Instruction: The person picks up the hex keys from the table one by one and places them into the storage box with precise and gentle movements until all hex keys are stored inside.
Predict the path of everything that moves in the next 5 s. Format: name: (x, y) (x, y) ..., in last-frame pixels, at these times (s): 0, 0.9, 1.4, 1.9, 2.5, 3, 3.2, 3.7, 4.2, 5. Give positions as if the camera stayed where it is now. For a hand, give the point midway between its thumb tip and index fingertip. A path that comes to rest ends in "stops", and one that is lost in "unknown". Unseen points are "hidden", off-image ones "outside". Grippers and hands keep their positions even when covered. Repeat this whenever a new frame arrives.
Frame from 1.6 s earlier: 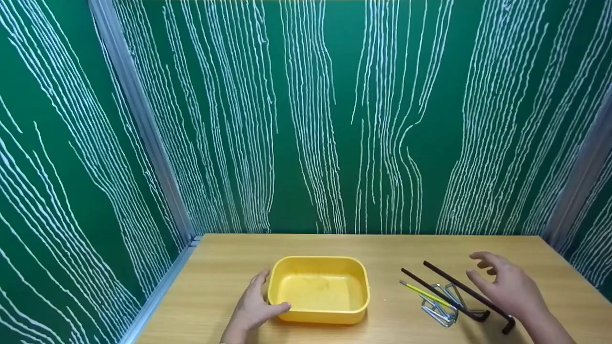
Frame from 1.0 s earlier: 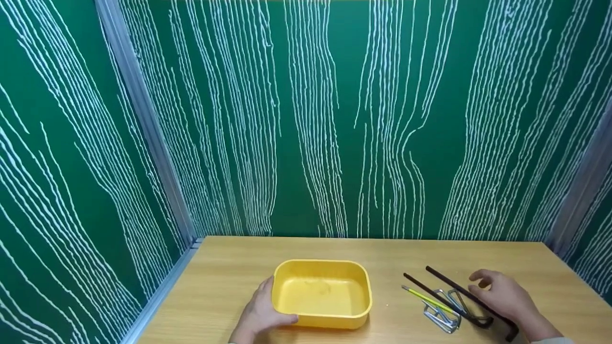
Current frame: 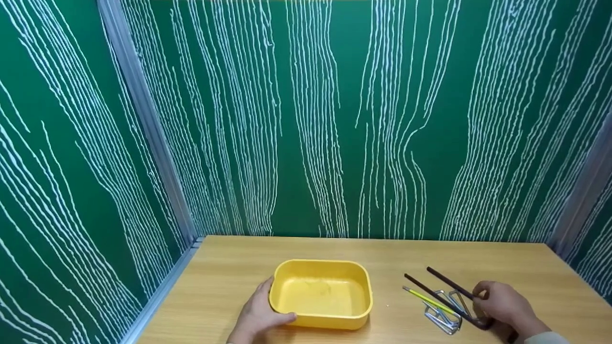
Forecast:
long black hex key: (471, 296) (470, 295) (473, 291) (468, 282) (457, 270) (445, 266) (438, 264) (421, 260) (405, 258) (376, 258)
right hand: (485, 299) (484, 299) (486, 295) (482, 285) (469, 273) (456, 266) (449, 264) (431, 259) (413, 257) (384, 257)

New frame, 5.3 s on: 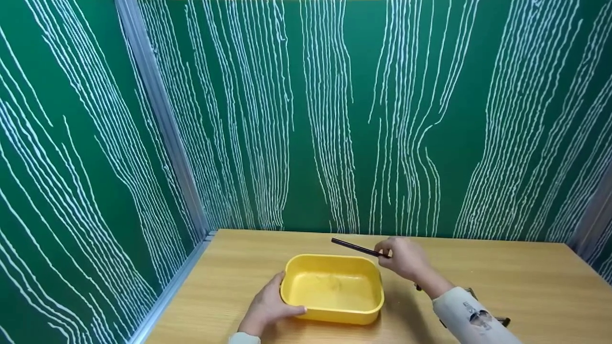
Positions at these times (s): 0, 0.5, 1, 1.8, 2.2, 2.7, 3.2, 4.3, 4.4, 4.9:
long black hex key: (382, 255) (368, 256) (350, 259) (335, 266) (334, 272) (332, 279) (333, 282) (334, 289) stops
right hand: (389, 254) (377, 256) (359, 259) (346, 266) (344, 273) (343, 279) (344, 282) (347, 288) stops

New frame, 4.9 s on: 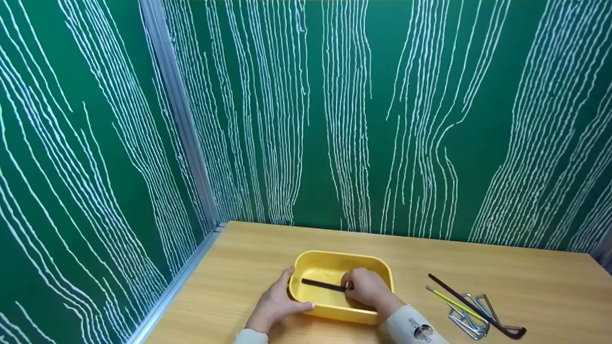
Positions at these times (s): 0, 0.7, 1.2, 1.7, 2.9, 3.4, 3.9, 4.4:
right hand: (357, 288) (353, 278) (355, 272) (370, 264) (425, 270) (443, 286) (457, 302) (469, 316)

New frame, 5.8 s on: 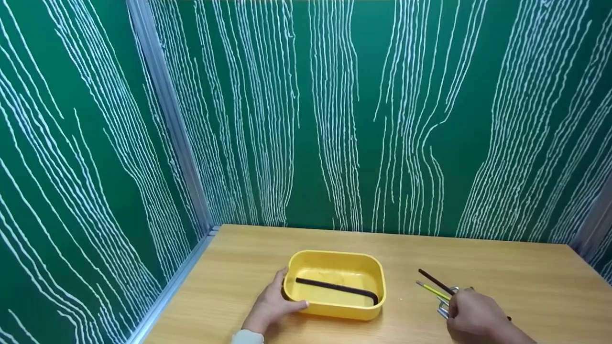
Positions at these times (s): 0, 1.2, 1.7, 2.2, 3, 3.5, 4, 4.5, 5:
small silver hex key: hidden (435, 303) (427, 292) (410, 283) (373, 276) (353, 277) (341, 279) (337, 286) (340, 297)
right hand: (460, 321) (451, 305) (445, 293) (427, 284) (390, 277) (369, 277) (357, 279) (352, 285) (355, 291)

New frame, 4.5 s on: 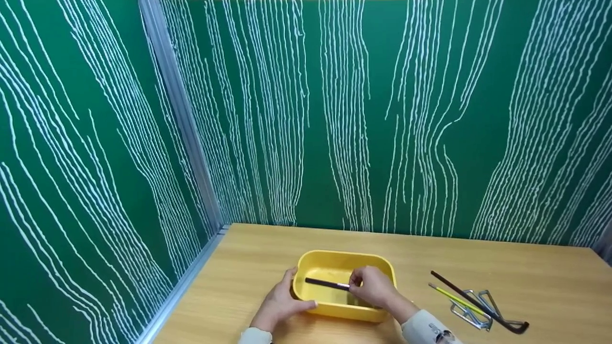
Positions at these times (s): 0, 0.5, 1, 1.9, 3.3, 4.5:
small silver hex key: (347, 287) (351, 298) (351, 298) (352, 299) (357, 300) (357, 300)
right hand: (362, 286) (365, 293) (365, 297) (361, 294) (372, 275) (423, 271)

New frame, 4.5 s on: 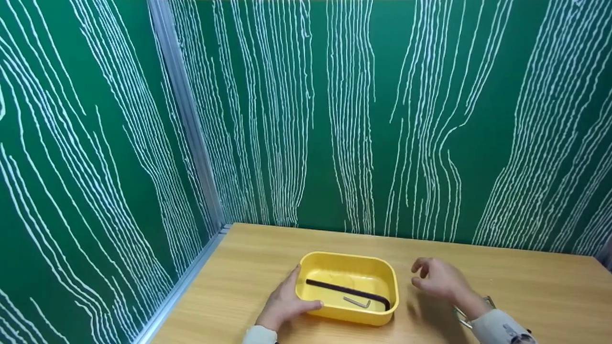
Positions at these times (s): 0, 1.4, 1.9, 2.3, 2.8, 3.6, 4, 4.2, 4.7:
yellow hex key: (457, 303) (457, 303) (444, 296) (445, 294) (444, 289) (438, 279) (430, 275) (425, 272) (410, 266)
right hand: (424, 275) (456, 297) (457, 297) (457, 297) (457, 292) (448, 279) (439, 274) (434, 271) (419, 266)

